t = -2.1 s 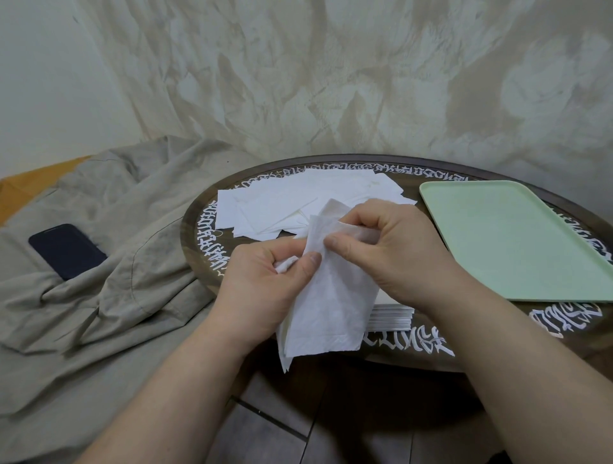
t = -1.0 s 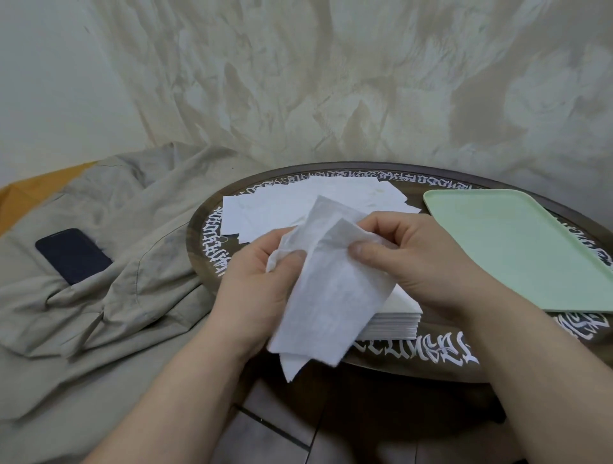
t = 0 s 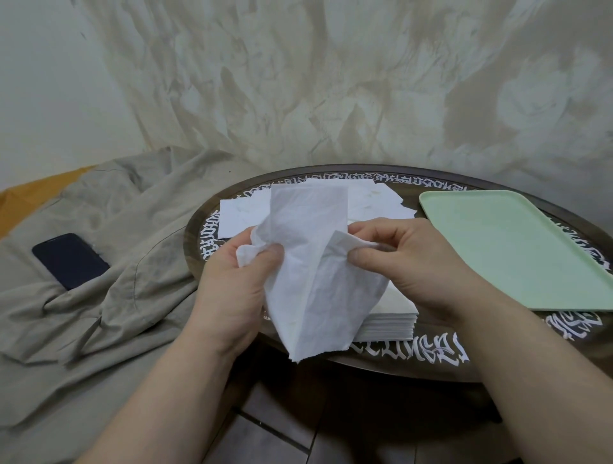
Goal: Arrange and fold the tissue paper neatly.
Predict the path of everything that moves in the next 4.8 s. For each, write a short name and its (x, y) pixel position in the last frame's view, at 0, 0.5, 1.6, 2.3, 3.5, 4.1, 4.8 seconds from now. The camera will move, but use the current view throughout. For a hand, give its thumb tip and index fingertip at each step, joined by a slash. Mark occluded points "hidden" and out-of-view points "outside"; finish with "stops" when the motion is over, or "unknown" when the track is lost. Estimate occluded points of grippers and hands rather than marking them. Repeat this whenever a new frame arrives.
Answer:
bunch of white tissues: (316, 273) (315, 272) (338, 264) (317, 314) (333, 308) (342, 311) (342, 313)
left hand: (281, 248)/(292, 235) (285, 241)/(295, 233) (242, 237)/(222, 204) (315, 241)/(296, 252) (316, 260)/(320, 290) (326, 263)/(337, 268) (326, 265)/(334, 275)
right hand: (348, 259)/(343, 258) (348, 256)/(342, 254) (384, 225)/(375, 230) (323, 299)/(321, 311) (340, 258)/(339, 265) (338, 254)/(337, 260) (333, 255)/(335, 259)

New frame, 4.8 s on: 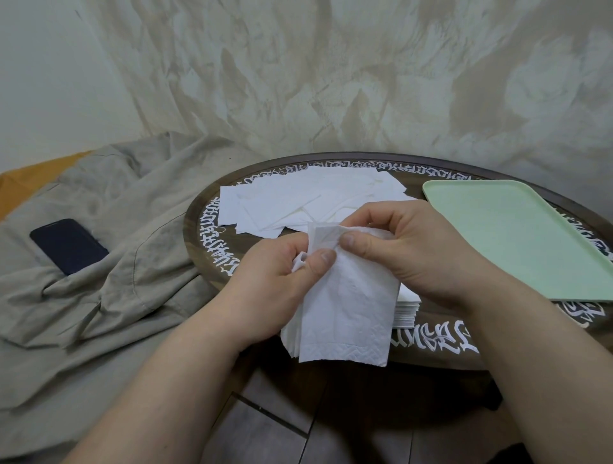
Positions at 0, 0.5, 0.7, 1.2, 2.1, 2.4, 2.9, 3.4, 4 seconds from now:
bunch of white tissues: (345, 298) (328, 295) (328, 281) (321, 269) (320, 266) (320, 254) (315, 257) (318, 258) (312, 277)
left hand: (329, 250)/(337, 261) (324, 251)/(335, 259) (308, 239)/(328, 237) (292, 240)/(287, 185) (294, 211)/(312, 229) (283, 207)/(292, 226) (257, 210)/(266, 196) (263, 219)/(271, 202) (279, 247)/(295, 253)
right hand: (336, 240)/(338, 244) (324, 246)/(335, 248) (341, 238)/(349, 247) (342, 253)/(339, 253) (344, 240)/(343, 240) (347, 230)/(357, 229) (346, 262)/(345, 261) (344, 245)/(350, 245) (325, 270)/(319, 267)

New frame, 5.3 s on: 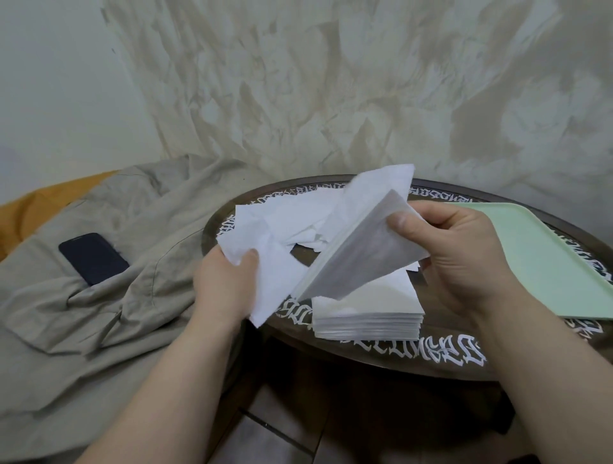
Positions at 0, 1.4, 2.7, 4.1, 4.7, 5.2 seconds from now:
bunch of white tissues: (350, 244) (339, 278) (346, 287) (339, 274) (351, 294) (346, 285)
left hand: (250, 249)/(254, 250) (272, 234)/(283, 236) (326, 255)/(336, 264) (289, 238)/(314, 236) (331, 234)/(351, 273) (321, 245)/(340, 258)
right hand: (386, 221)/(380, 217) (359, 263)/(353, 263) (364, 265)/(362, 257) (368, 258)/(373, 254) (355, 266)/(358, 264) (360, 256)/(362, 254)

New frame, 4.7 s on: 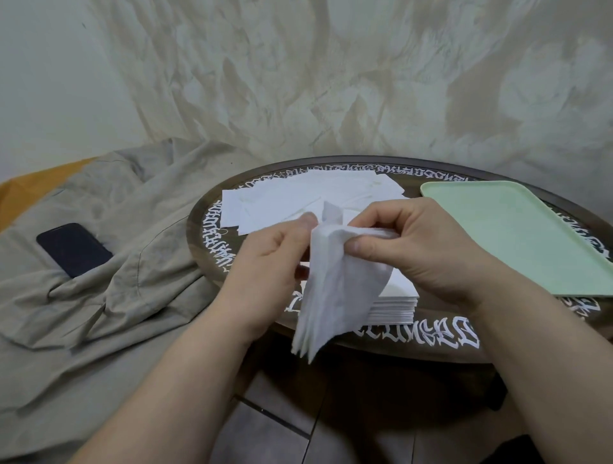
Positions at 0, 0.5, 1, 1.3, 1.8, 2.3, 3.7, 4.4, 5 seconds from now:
bunch of white tissues: (339, 279) (335, 270) (341, 279) (339, 285) (333, 274) (300, 244) (356, 271) stops
left hand: (318, 215)/(339, 257) (306, 227)/(327, 241) (336, 247)/(343, 244) (331, 236)/(338, 233) (312, 227)/(329, 221) (259, 206)/(275, 206) (310, 282)/(299, 272) (302, 289)/(315, 265) (358, 292)/(351, 274)
right hand: (344, 249)/(347, 247) (349, 238)/(351, 236) (347, 237)/(350, 236) (342, 239)/(342, 239) (335, 223)/(343, 179) (310, 270)/(304, 249) (403, 277)/(405, 254) (401, 292)/(399, 263) (414, 284)/(420, 282)

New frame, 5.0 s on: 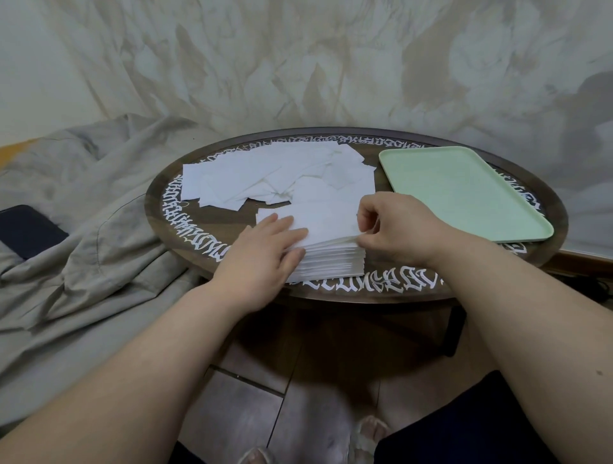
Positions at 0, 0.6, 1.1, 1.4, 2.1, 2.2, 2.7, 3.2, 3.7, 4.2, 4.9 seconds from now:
left hand: (308, 244)/(306, 232) (309, 238)/(307, 238) (307, 247)/(306, 232) (310, 245)/(305, 232) (314, 255)/(309, 235) (314, 255)/(308, 235) (312, 250)/(308, 235) (312, 244)/(304, 236) (288, 236)/(276, 210) (285, 180)/(283, 159) (288, 176)/(286, 160)
right hand: (362, 236)/(364, 231) (352, 235)/(351, 237) (346, 244)/(344, 231) (350, 232)/(341, 225) (350, 211)/(357, 236) (352, 227)/(360, 238) (359, 225)/(370, 229) (341, 244)/(349, 241) (336, 233)/(327, 211) (334, 167)/(331, 148) (304, 169)/(306, 154)

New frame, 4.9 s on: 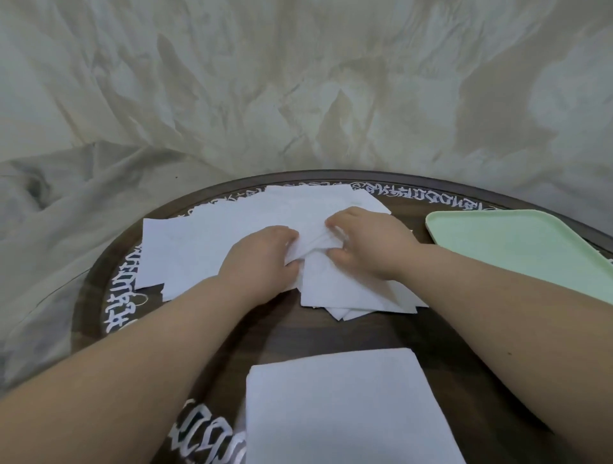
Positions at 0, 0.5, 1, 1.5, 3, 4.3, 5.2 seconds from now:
bunch of white tissues: (314, 241) (309, 225) (326, 270) (319, 268) (165, 417) outside outside
left hand: (298, 255)/(295, 226) (279, 244)/(290, 223) (291, 287)/(303, 278) (274, 265)/(289, 240) (31, 402)/(111, 341) outside outside
right hand: (323, 247)/(325, 220) (338, 218)/(344, 225) (344, 312)/(346, 260) (352, 284)/(345, 268) (337, 403)/(329, 408) outside (376, 441)/(359, 407)

